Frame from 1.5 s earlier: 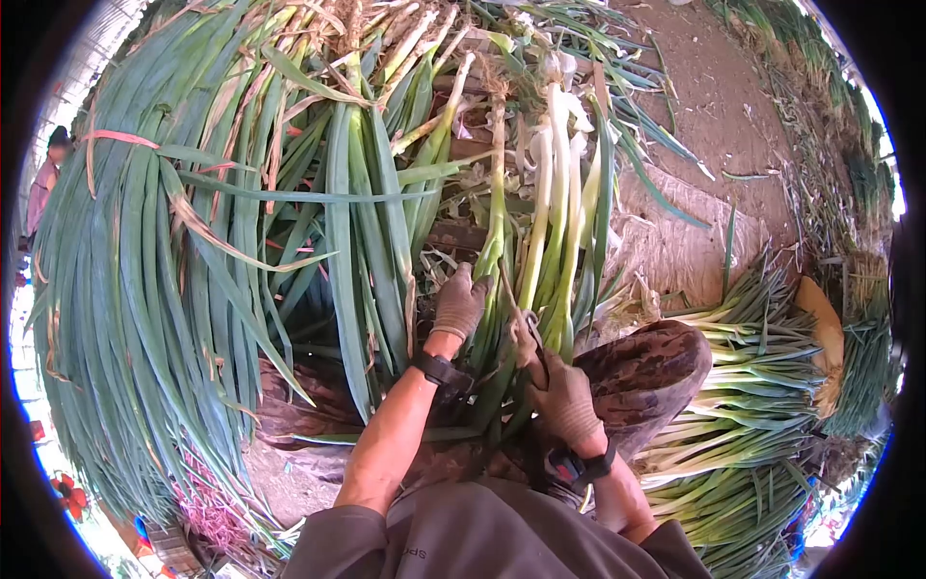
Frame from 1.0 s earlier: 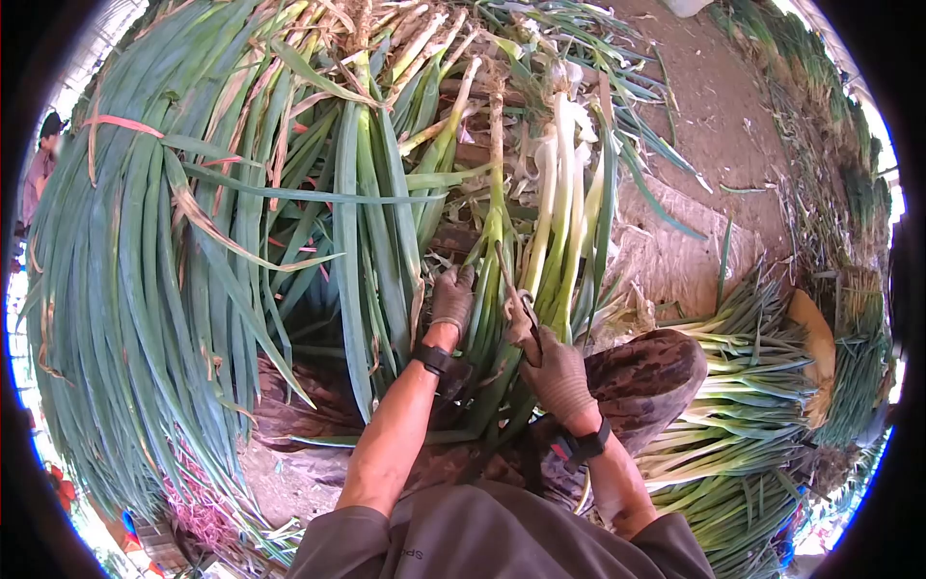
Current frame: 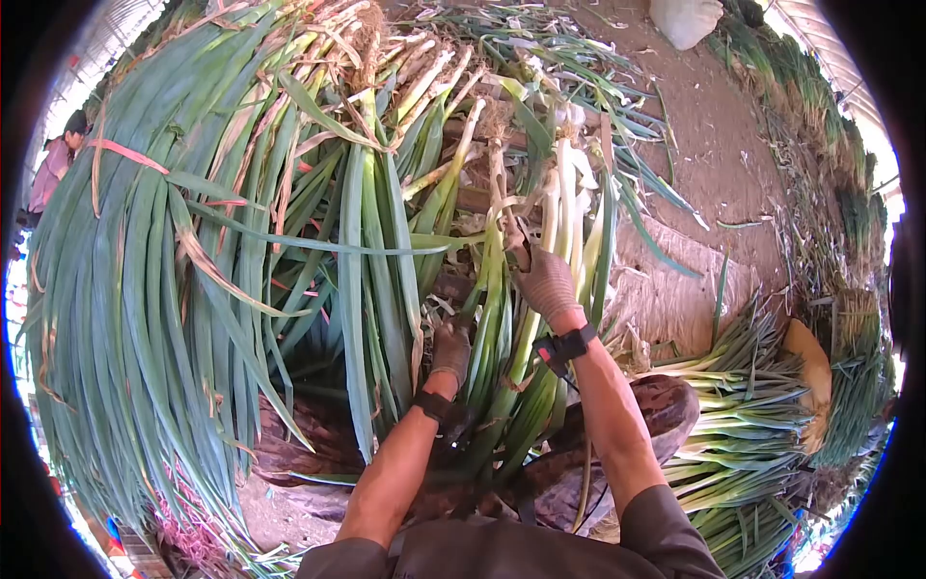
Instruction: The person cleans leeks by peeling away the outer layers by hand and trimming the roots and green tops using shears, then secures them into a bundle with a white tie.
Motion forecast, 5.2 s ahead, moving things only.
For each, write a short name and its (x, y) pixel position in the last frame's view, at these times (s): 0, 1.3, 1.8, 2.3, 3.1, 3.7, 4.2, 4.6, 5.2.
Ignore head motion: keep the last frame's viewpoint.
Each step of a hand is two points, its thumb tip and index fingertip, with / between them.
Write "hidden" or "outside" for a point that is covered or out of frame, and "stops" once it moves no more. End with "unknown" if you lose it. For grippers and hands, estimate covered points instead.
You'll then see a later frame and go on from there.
knife with cloth-wrapped handle: (512, 232) (500, 305) (528, 325) (520, 374) (531, 266) (522, 237) (524, 251) (577, 317) (523, 350)
medium leek: (493, 263) (530, 270) (530, 270) (530, 270) (530, 270) (530, 270) (530, 270) hidden hidden
slender leek: (450, 181) (458, 193) (493, 260) (505, 275) (504, 265) (503, 268) (505, 277) (527, 282) (525, 278)
left hand: (463, 319)/(468, 317) (447, 232)/(438, 215) (484, 288)/(466, 272) (482, 299)/(470, 299) (486, 302)/(477, 303) (487, 303)/(481, 297) (489, 303)/(482, 298) (516, 339)/(495, 322) (374, 190)/(359, 160)
right hand: (518, 268)/(532, 265) (515, 360)/(521, 331) (529, 378)/(538, 354) (525, 423)/(538, 404) (531, 301)/(544, 296) (524, 269)/(537, 264) (529, 286)/(538, 276) (564, 363)/(574, 344) (523, 407)/(532, 373)

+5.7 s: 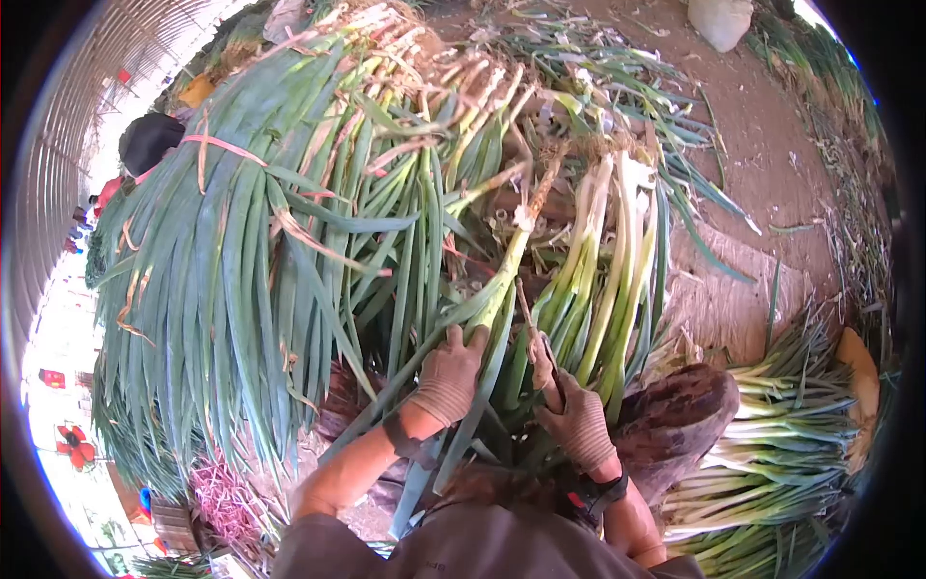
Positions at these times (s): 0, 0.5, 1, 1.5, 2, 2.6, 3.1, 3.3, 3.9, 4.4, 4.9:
knife with cloth-wrapped handle: (538, 352) (535, 362) (543, 306) (550, 242) (564, 207) (567, 337) (494, 308) (517, 308) (515, 322) (488, 351) (491, 283)
thick leek with long leaves: (492, 297) (505, 303) (510, 296) (511, 293) (508, 289) (521, 342) (492, 345) stops
thin leek: hidden hidden hidden hidden hidden hidden (435, 172) (428, 174) (467, 272) (450, 294) (446, 290)
left hand: (467, 368)/(478, 332) (491, 370)/(499, 332) (496, 369)/(503, 332) (495, 371)/(502, 332) (475, 362)/(489, 337) (493, 411)/(508, 390) (460, 285)/(443, 257) (450, 213)/(425, 190) (465, 321)/(458, 292) (445, 328)/(448, 318) (450, 331)/(452, 314)
right hand: (541, 409)/(555, 375) (531, 411)/(549, 381) (540, 346)/(555, 334) (546, 271)/(558, 272) (557, 229)/(568, 231) (564, 386)/(575, 363) (513, 367)/(519, 334) (526, 362)/(536, 329) (517, 383)/(530, 345) (497, 403)/(510, 375) (492, 320)/(508, 309)

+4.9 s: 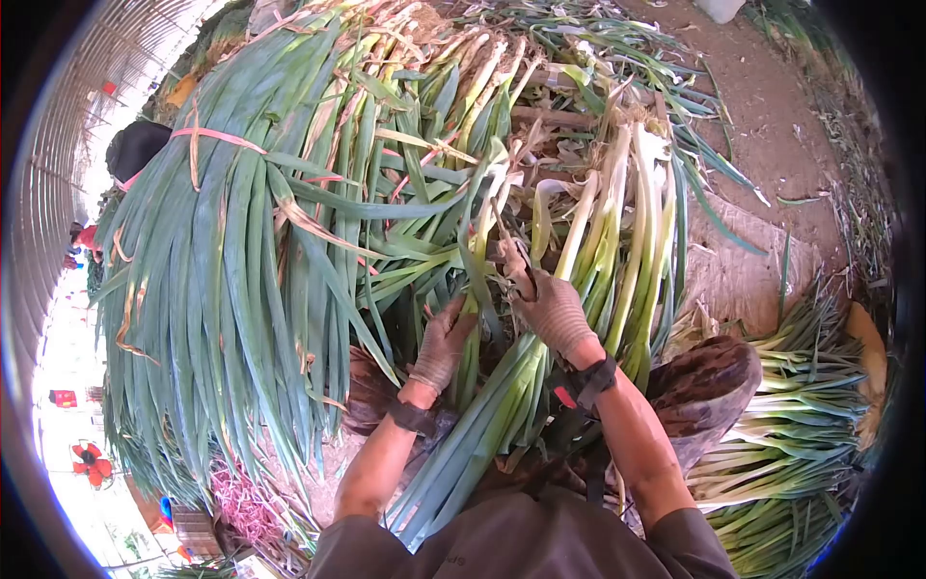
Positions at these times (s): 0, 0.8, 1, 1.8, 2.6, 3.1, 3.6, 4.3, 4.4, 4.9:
knife with cloth-wrapped handle: (515, 263) (531, 212) (554, 265) (540, 325) (530, 310) (540, 244) (566, 221) (563, 273) (553, 279) (551, 346)
thin leek: (475, 275) (485, 273) (507, 288) (526, 281) (526, 281) (526, 281) hidden hidden hidden hidden
thin leek: hidden (460, 247) (460, 247) (462, 234) (495, 262) (496, 262) (548, 274) (542, 288) stops
thin leek: hidden hidden hidden hidden hidden hidden hidden (468, 184) (469, 188) (489, 271)
left hand: (475, 317)/(475, 298) (483, 318)/(479, 297) (503, 335)/(500, 314) (445, 256)/(445, 247) (498, 282)/(479, 266) (498, 285)/(481, 262) (537, 314)/(536, 304) (453, 201)/(448, 189) (453, 209)/(450, 194) (487, 295)/(468, 279)
right hand: (519, 302)/(534, 290) (535, 249)/(545, 245) (553, 310)/(565, 296) (550, 377)/(560, 348) (539, 360)/(551, 337) (544, 276)/(556, 271) (559, 259)/(571, 251) (560, 322)/(568, 295) (560, 332)/(568, 303) (561, 394)/(573, 372)

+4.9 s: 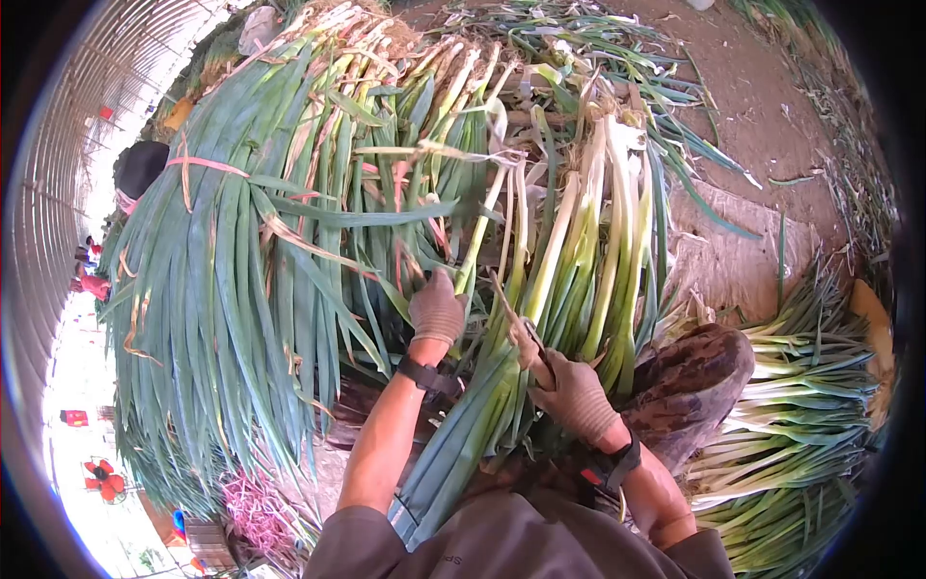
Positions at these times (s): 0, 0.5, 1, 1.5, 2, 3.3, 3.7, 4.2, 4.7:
knife with cloth-wrapped handle: (524, 340) (521, 271) (527, 217) (553, 263) (574, 340) hidden hidden hidden (613, 346)
thin leek: (466, 272) (478, 283) (490, 284) (496, 267) (504, 278) hidden hidden hidden hidden
bunch of peeled leeks: hidden hidden hidden hidden hidden (526, 296) (557, 313) (608, 270) (557, 285)
strip of leek peel: hidden hidden hidden hidden (452, 156) (463, 129) (519, 24) (486, 72) hidden
left hand: (465, 296)/(446, 281) (477, 316)/(462, 306) (484, 322)/(474, 306) (514, 302)/(494, 285) (520, 328)/(499, 306) (531, 201)/(510, 190) outside (505, 119)/(480, 107) (599, 293)/(598, 251)
right hand: (535, 387)/(548, 365) (531, 309)/(541, 300) (533, 253)/(546, 248) (557, 309)/(568, 297) (577, 387)/(587, 361) (526, 237)/(510, 244) (561, 261)/(534, 269) (638, 228)/(612, 237) (687, 154)/(649, 159)

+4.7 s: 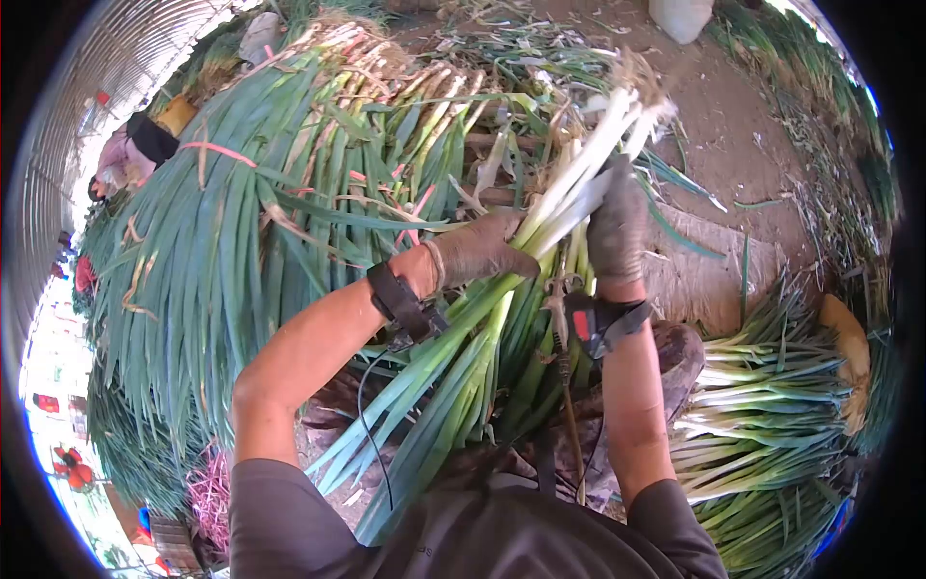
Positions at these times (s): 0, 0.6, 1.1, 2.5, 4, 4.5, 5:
thick leek with long leaves: (488, 336) (488, 336) (488, 336) (488, 336) (441, 294) stops
bunch of peeled leeks: (509, 268) (50, 369) outside hidden hidden hidden hidden
peeled leek: hidden hidden hidden hidden (515, 245) (485, 249) (463, 259)
right hand: (620, 161)/(589, 167) (482, 267)/(484, 275) (466, 269)/(473, 274) (528, 307)/(538, 299) (524, 269)/(532, 269) (488, 265)/(511, 264) (506, 287)/(514, 265)

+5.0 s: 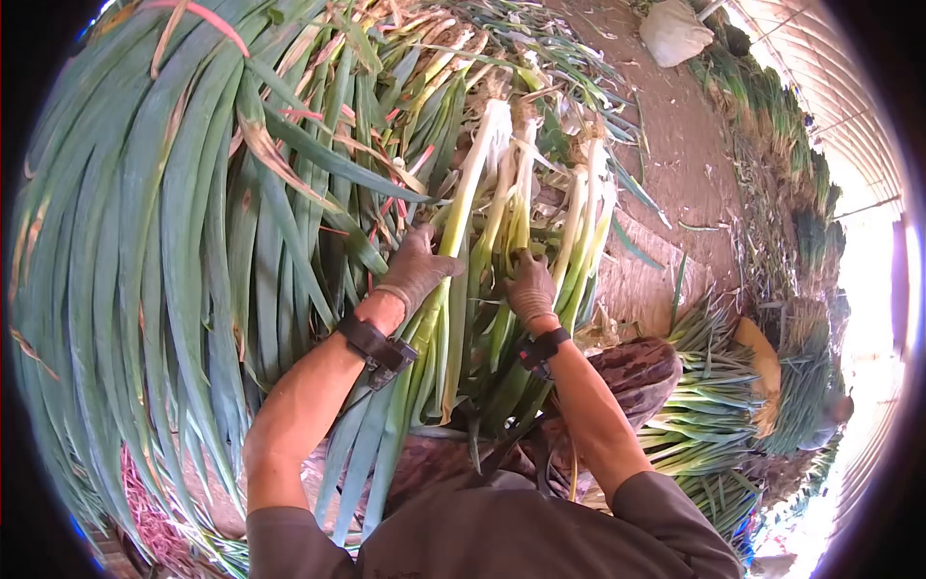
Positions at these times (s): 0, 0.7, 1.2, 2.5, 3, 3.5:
peeled leek: (486, 246) (493, 234) (506, 238) (497, 270) (497, 253) (497, 262)
peeled leek: (518, 239) (525, 217) (522, 231) (528, 241) (519, 231) (529, 234)
left hand: (461, 267)/(455, 241) (458, 255)/(450, 231) (480, 258)/(477, 233) (493, 277)/(491, 256) (493, 273)/(488, 250) (493, 268)/(489, 247)
right hand: (504, 278)/(515, 256) (488, 234)/(493, 241) (497, 242)/(509, 242) (494, 260)/(498, 245) (513, 244)/(532, 237) (520, 239)/(523, 236)

